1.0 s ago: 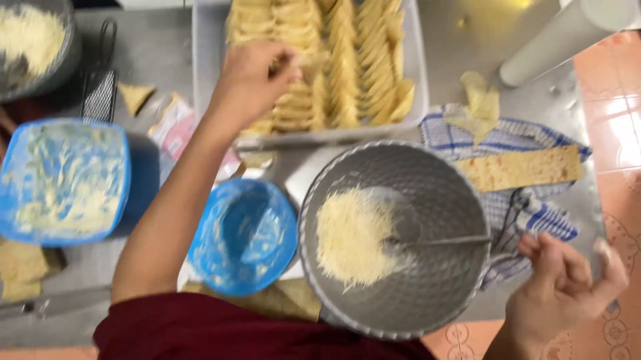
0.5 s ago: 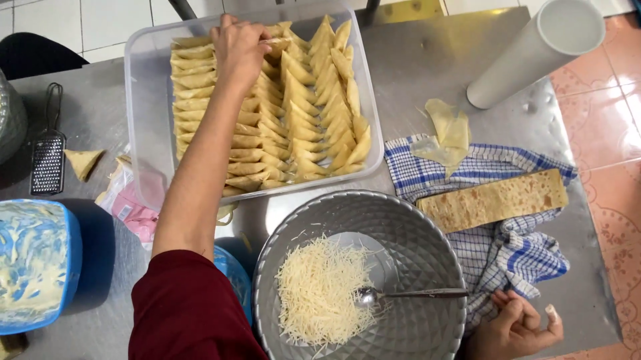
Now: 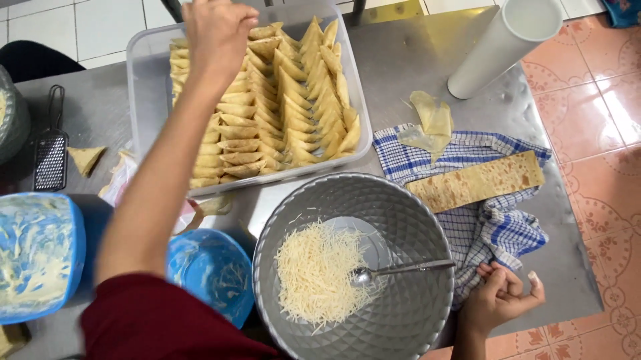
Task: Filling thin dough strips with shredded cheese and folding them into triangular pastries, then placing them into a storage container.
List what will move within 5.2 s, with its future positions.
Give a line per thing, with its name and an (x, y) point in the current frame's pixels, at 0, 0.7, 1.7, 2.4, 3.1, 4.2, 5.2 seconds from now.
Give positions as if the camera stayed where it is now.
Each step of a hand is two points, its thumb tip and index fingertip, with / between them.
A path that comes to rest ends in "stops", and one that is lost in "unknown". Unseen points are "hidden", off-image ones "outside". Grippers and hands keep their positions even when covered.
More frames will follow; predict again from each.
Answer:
left hand: (261, 22)/(257, 25) outside/(264, 327) outside outside outside (327, 345)/(326, 327) outside
right hand: (506, 271)/(530, 275) outside outside/(270, 340) (276, 357)/outside outside outside/(389, 357) (353, 351)/(362, 334)

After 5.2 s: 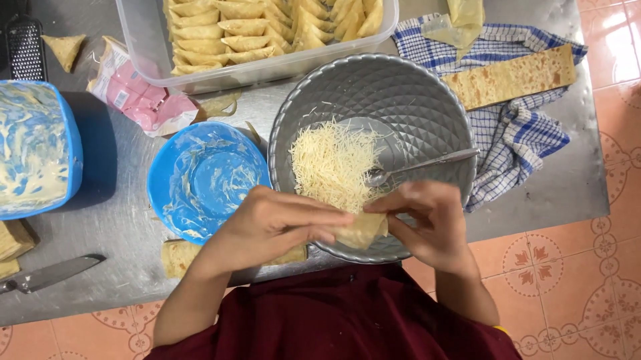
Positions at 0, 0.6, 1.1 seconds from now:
thin dough strip: (359, 229) (306, 197) (281, 159)
metal spoon: (421, 165) (404, 165) (368, 176)
left hand: (328, 232)/(350, 217) (314, 242)/(322, 202) (320, 180)/(304, 150)
right hand: (380, 220)/(393, 197) (417, 166)/(407, 137) (386, 173)/(364, 167)

